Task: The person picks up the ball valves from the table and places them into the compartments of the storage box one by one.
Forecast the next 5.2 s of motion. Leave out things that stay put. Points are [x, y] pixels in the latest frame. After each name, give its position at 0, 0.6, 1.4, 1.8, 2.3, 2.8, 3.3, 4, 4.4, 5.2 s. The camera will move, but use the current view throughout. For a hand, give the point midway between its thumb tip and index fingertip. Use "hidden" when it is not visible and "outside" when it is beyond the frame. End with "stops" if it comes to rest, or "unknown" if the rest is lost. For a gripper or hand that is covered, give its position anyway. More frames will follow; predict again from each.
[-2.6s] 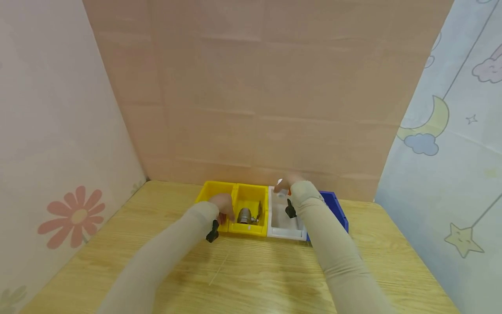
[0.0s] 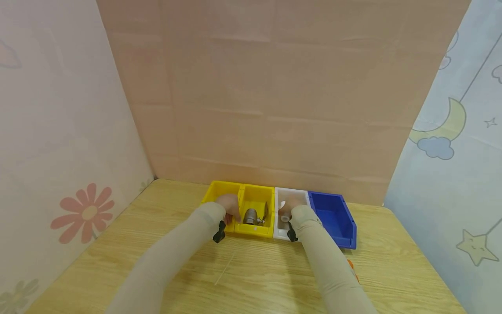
right hand: [286, 215] [285, 215] [290, 203] [295, 191] [310, 192] [323, 219] [338, 255] [340, 267] stops

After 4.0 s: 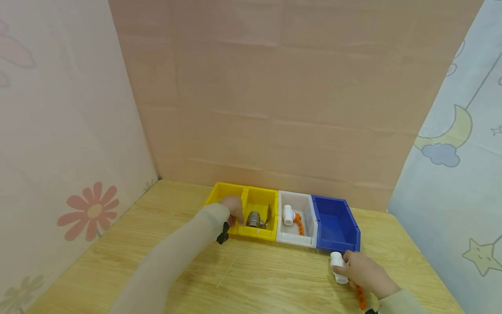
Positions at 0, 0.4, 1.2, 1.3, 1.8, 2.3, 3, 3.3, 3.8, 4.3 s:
white ball valve with orange handle: [341, 269] [341, 269] [341, 269] [341, 269] [341, 269] [342, 269] [344, 234] [337, 213] [333, 203] [329, 202]
right hand: [342, 272] [342, 273] [342, 273] [342, 273] [340, 273] [342, 274] [346, 240] [336, 217] [331, 206] [328, 200]

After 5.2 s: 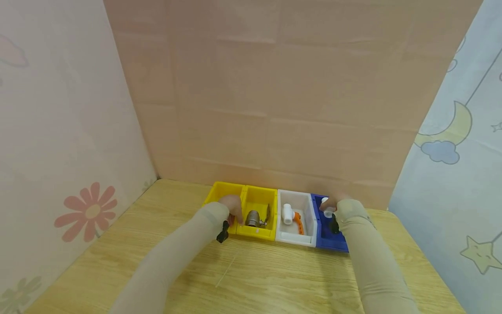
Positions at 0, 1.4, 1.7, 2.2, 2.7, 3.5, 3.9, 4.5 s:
right hand: [332, 209] [328, 218] [328, 219] [328, 219] [327, 220] [330, 217] [331, 213] [326, 210]

